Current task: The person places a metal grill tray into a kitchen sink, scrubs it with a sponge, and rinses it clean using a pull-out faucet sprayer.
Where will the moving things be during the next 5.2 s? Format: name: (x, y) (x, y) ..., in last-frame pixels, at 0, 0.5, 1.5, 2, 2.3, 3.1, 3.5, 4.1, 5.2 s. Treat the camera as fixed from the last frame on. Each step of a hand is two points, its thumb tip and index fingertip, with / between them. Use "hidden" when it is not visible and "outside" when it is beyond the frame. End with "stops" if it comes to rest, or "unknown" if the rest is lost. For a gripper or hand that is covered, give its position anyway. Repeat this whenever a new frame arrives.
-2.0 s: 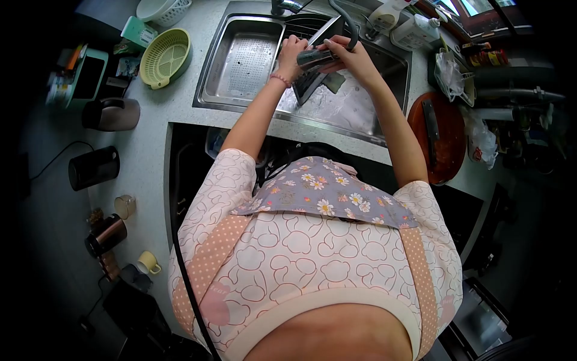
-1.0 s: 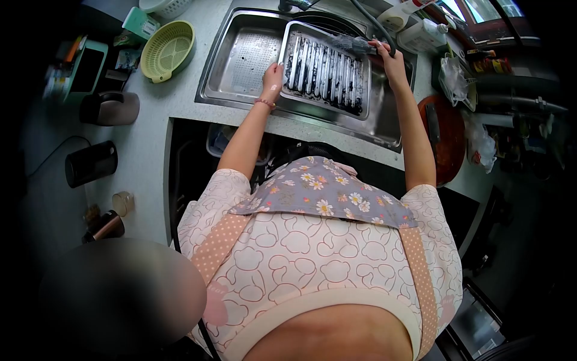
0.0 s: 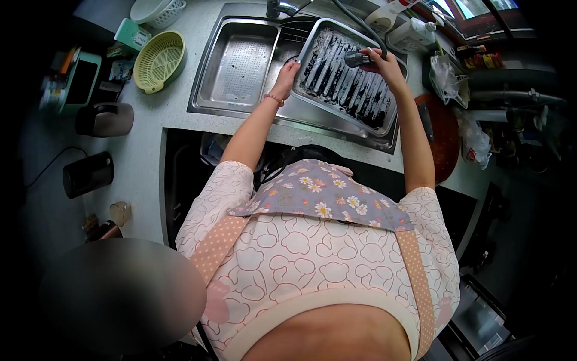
ridged metal grill tray: (347, 78) (317, 76) (322, 77) (326, 67) (334, 67) (320, 62) (305, 63) (304, 66) (266, 66)
chrome pull-out faucet sprayer: (361, 59) (357, 57) (374, 51) (370, 74) (358, 84) (348, 84) (360, 65) (362, 62) (323, 7)
left hand: (299, 64)/(303, 68) (265, 75)/(270, 78) (272, 77)/(275, 79) (272, 73)/(276, 75) (282, 72)/(284, 74) (272, 65)/(275, 69) (263, 65)/(263, 71) (257, 69)/(258, 77) (219, 85)/(222, 94)
right hand: (371, 50)/(361, 52) (369, 48)/(359, 51) (382, 48)/(375, 46) (375, 60)/(371, 66) (362, 67)/(359, 76) (355, 68)/(351, 76) (363, 56)/(359, 59) (357, 48)/(362, 57) outside

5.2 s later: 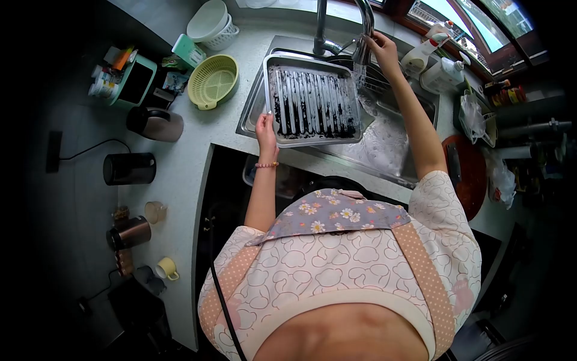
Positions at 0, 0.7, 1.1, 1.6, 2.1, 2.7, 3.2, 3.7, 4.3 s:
ridged metal grill tray: (312, 102) (319, 103) (317, 107) (318, 107) (320, 109) (317, 111) (316, 110) (346, 109) (379, 108)
left hand: (270, 114)/(272, 122) (275, 118)/(277, 127) (274, 119)/(278, 126) (275, 120)/(278, 128) (277, 121)/(280, 127) (275, 123)/(277, 130) (272, 125)/(276, 129) (299, 116)/(301, 116) (329, 105)/(332, 106)
right hand: (363, 39)/(365, 33) (346, 60)/(345, 59) (352, 59)/(352, 60) (350, 61)/(348, 63) (352, 63)/(353, 65) (337, 56)/(341, 65) (347, 51)/(338, 51) (397, 106)/(393, 106) (426, 119)/(424, 114)

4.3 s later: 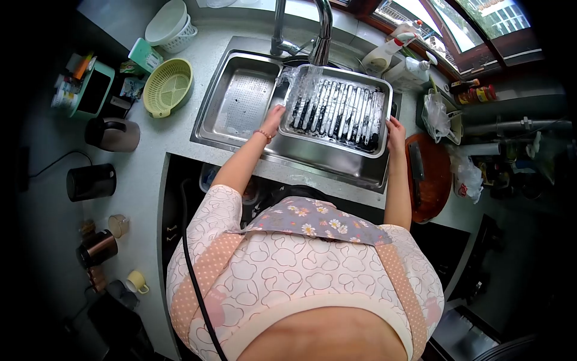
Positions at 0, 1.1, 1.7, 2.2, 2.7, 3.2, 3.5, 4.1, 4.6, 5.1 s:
ridged metal grill tray: (336, 110) (298, 87) (278, 96) (307, 112) (352, 102) (358, 86) (335, 82) (274, 76) (299, 97) (362, 109)
left hand: (284, 108)/(288, 109) (248, 82)/(248, 76) (229, 94)/(229, 88) (250, 107)/(251, 103) (298, 101)/(302, 100) (294, 77)/(298, 67) (278, 74)/(281, 61) (228, 90)/(229, 75) (243, 114)/(244, 106) (308, 83)/(314, 84)
right hand: (386, 120)/(385, 114) (339, 113)/(340, 108) (324, 110)/(322, 106) (361, 120)/(358, 117) (404, 107)/(405, 100) (400, 120)/(405, 112) (374, 116)/(376, 110) (315, 95)/(316, 91) (352, 103)/(351, 97) (395, 118)/(399, 106)

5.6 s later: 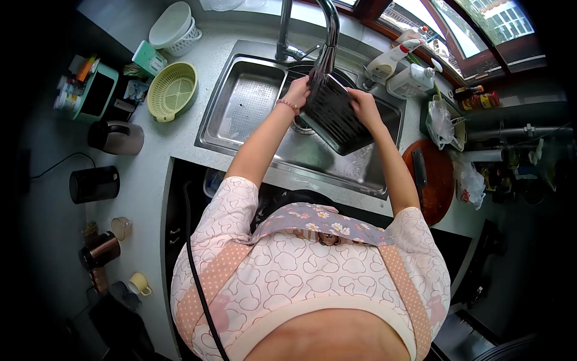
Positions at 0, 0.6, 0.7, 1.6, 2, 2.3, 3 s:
ridged metal grill tray: (336, 113) (336, 113) (339, 112) (319, 123) (319, 121) (322, 123) (349, 127)
left hand: (309, 77)/(313, 77) (311, 83)/(318, 88) (304, 90)/(311, 93) (258, 129)/(277, 139) (237, 130)/(257, 136) (242, 126)/(261, 131) (263, 122)/(278, 129)
right hand: (354, 101)/(347, 89) (360, 109)/(360, 103) (382, 116)/(389, 113) (322, 71)/(322, 81) (317, 68)/(319, 77) (345, 82)/(341, 94) (398, 104)/(390, 115)

